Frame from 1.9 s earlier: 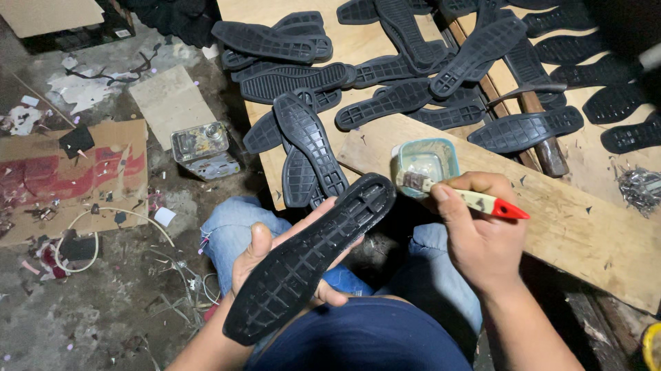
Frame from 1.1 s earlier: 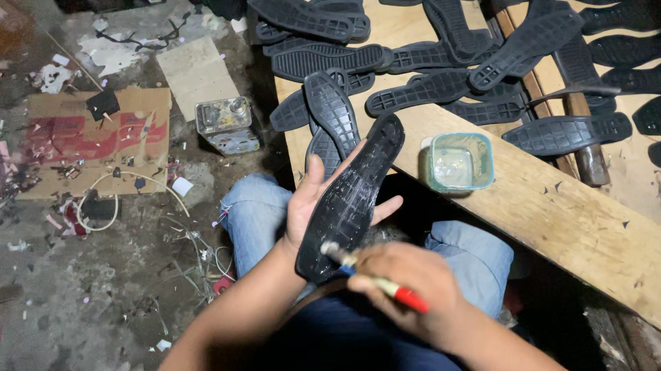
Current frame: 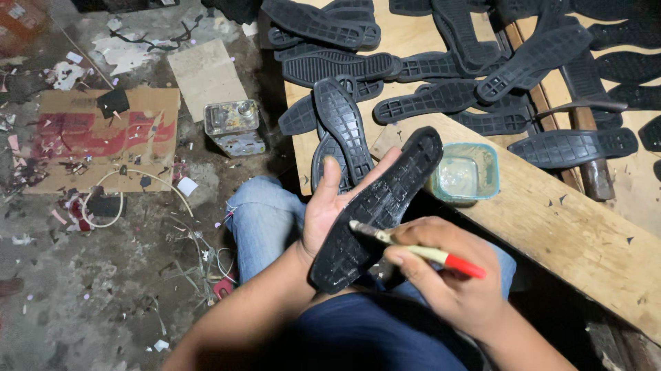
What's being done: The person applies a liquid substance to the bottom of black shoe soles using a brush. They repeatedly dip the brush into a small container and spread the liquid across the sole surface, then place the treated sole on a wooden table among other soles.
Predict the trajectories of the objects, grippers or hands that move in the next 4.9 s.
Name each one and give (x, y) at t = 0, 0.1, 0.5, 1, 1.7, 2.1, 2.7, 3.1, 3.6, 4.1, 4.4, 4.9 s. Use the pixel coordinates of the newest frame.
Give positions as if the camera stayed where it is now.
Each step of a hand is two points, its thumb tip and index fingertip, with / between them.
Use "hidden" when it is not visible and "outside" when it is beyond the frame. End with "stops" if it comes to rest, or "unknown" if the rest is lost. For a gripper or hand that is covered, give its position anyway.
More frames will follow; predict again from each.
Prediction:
cream brush with red tip: (416, 249) (401, 265) (579, 183) (511, 223) (513, 230) (457, 246) (521, 218) (473, 171) (468, 166) (497, 187) (482, 254) (493, 258)
black rubber shoe sole: (374, 210) (376, 214) (352, 235) (343, 252) (332, 244) (333, 241) (337, 239) (324, 241) (327, 239) (324, 238) (336, 243) (333, 249)
left hand: (327, 155)/(405, 152) (327, 163)/(405, 161) (291, 174)/(392, 187) (279, 202)/(381, 211) (266, 210)/(367, 206) (277, 209)/(368, 195) (277, 209)/(375, 199) (274, 214)/(358, 192) (282, 202)/(364, 192) (271, 207)/(355, 192) (288, 221)/(370, 196) (281, 230)/(367, 204)
right hand: (395, 259)/(402, 243) (388, 271)/(395, 252) (572, 177)/(573, 170) (503, 222)/(503, 208) (492, 231)/(500, 216) (436, 249)/(444, 234) (504, 216)/(510, 204) (458, 178)/(487, 152) (454, 174)/(462, 162) (483, 194)/(482, 189) (460, 259)/(465, 238) (470, 252)/(478, 236)

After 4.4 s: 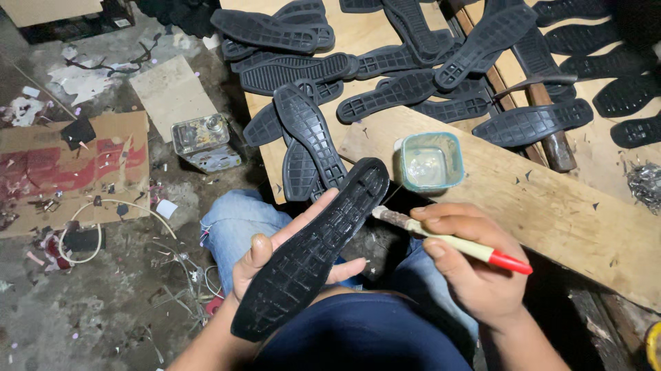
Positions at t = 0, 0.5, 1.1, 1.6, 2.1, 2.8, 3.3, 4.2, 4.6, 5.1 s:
cream brush with red tip: (451, 240) (460, 243) (435, 254) (436, 207) (430, 239) (413, 263) (369, 319) (344, 332) (403, 217) (371, 264)
black rubber shoe sole: (308, 248) (305, 255) (309, 247) (308, 247) (309, 235) (323, 201) (336, 169) (354, 187) (353, 207) (321, 239)
left hand: (252, 234)/(339, 197) (247, 245)/(337, 205) (258, 231)/(338, 197) (262, 222)/(338, 196) (268, 222)/(333, 173) (286, 172)/(337, 133) (289, 134)/(342, 103) (304, 140)/(365, 118) (309, 162)/(375, 144) (270, 185)/(355, 174)
right hand: (431, 247)/(433, 227) (438, 239)/(444, 223) (414, 254)/(413, 239) (423, 209)/(426, 198) (410, 246)/(410, 228) (383, 260)/(385, 240) (352, 316)/(344, 298) (337, 333)/(315, 298) (378, 219)/(379, 200) (355, 268)/(363, 246)

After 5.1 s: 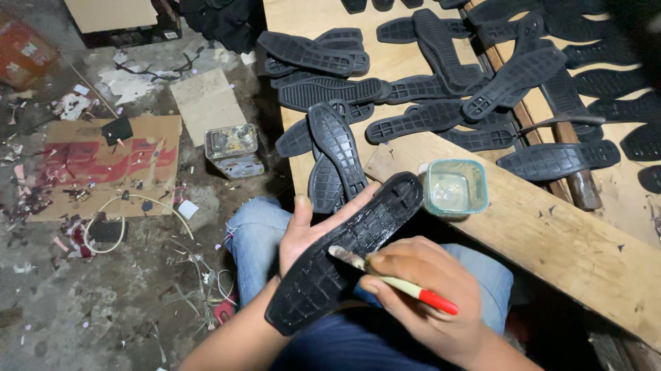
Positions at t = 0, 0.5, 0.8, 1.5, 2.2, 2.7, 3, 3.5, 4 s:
cream brush with red tip: (393, 280) (472, 205) (475, 211) (459, 252) (564, 262) (569, 261) (578, 233) (541, 221) hidden
black rubber shoe sole: (342, 253) (327, 272) (320, 274) (316, 238) (305, 163) (310, 164) (296, 133) (311, 65) outside
left hand: (299, 195)/(380, 193) (284, 225)/(375, 213) (262, 226)/(362, 220) (265, 205)/(331, 198) (279, 146)/(309, 130) (254, 161)/(293, 165) (232, 152)/(251, 135) (300, 62)/(291, 48) outside
right hand: (376, 283)/(386, 261) (449, 206)/(459, 194) (468, 209)/(474, 197) (442, 255)/(436, 244) (589, 252)/(563, 242) (594, 255)/(568, 248) (617, 229)/(584, 219) (582, 205)/(545, 196) (550, 188)/(529, 169)

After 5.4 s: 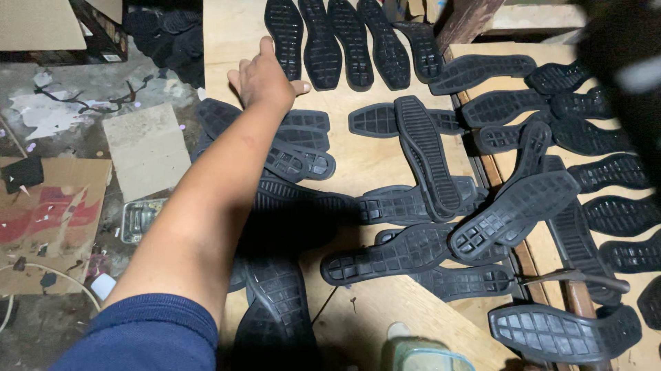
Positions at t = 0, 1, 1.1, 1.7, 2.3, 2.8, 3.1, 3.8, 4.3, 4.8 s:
black rubber shoe sole: (285, 33) (287, 75) (287, 75) (287, 75) (287, 75) (287, 75) hidden hidden hidden hidden
black rubber shoe sole: (281, 314) (284, 309) (282, 310) outside (319, 334) (284, 305) stops
small teal plastic container: (432, 360) (432, 360) (432, 360) (402, 355) (417, 349) (417, 349) outside outside outside outside
left hand: (308, 90)/(268, 40) (284, 300)/(255, 281) (300, 307)/(261, 286) (295, 350)/(312, 334) (332, 316)/(336, 290) outside/(358, 295) outside/(412, 334) outside outside outside
right hand: (554, 338)/(521, 318) (594, 362)/(543, 344) outside/(543, 343) outside outside outside outside outside outside outside

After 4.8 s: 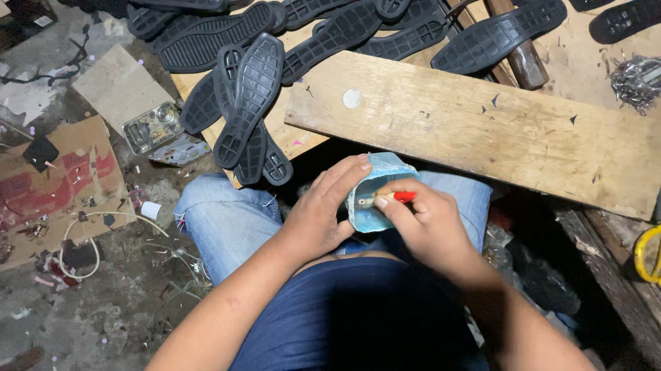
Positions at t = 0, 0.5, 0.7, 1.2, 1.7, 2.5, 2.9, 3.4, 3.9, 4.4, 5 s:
cream brush with red tip: (384, 200) (398, 198) (450, 177) (457, 171) (480, 161) (447, 167) (427, 179) (415, 188) (393, 247) (402, 254) (446, 154)
black rubber shoe sole: (251, 100) (251, 100) (251, 100) (251, 100) (255, 98) (250, 257) (265, 255) (270, 253) (273, 235) (276, 237) (293, 248)
small teal plastic container: (380, 193) (375, 187) (363, 179) (373, 105) stops
left hand: (357, 218)/(368, 167) (359, 216)/(359, 163) (365, 219)/(337, 143) (363, 144)/(334, 78) (262, 150)/(217, 123) (205, 167)/(259, 159) (248, 249)/(315, 175) (259, 249)/(330, 177) (259, 219)/(320, 153) (262, 225)/(308, 157) (285, 280)/(332, 172)
right hand: (383, 203)/(382, 196) (416, 182)/(405, 185) (490, 165)/(463, 167) (509, 157)/(472, 158) (510, 157)/(481, 151) (454, 167)/(444, 157) (433, 185)/(418, 161) (412, 200)/(406, 175) (381, 248)/(376, 230) (388, 258)/(377, 241) (415, 167)/(420, 148)

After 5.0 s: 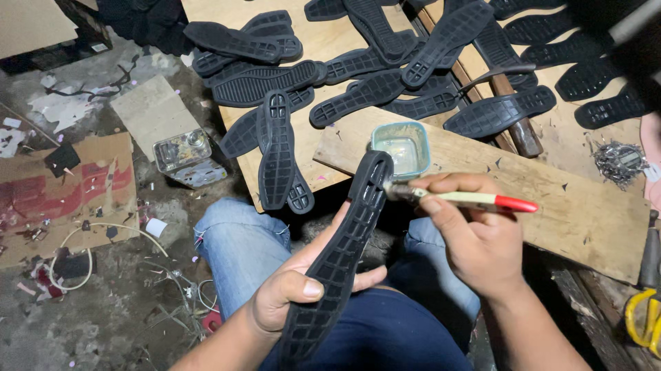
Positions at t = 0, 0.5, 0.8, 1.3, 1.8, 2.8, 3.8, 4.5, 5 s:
cream brush with red tip: (461, 198) (445, 240) (423, 275) (424, 244) (423, 269) (398, 310) (411, 300) (428, 146) (403, 145)
black rubber shoe sole: (339, 256) (319, 239) (319, 230) (335, 229) (322, 199) (313, 168) (338, 185) (288, 187) (282, 204)
left hand: (317, 290)/(357, 204) (289, 238)/(344, 194) (289, 240)/(346, 191) (301, 249)/(351, 174) (295, 212)/(342, 164) (291, 178)/(323, 132) (315, 171)/(344, 125) (232, 177)/(304, 152) (248, 193)/(295, 168)
right hand: (433, 206)/(438, 191) (420, 248)/(419, 228) (395, 270)/(394, 256) (400, 251)/(398, 236) (398, 270)/(399, 248) (369, 306)/(367, 290) (385, 306)/(377, 289) (418, 154)/(423, 141) (397, 153)/(400, 144)

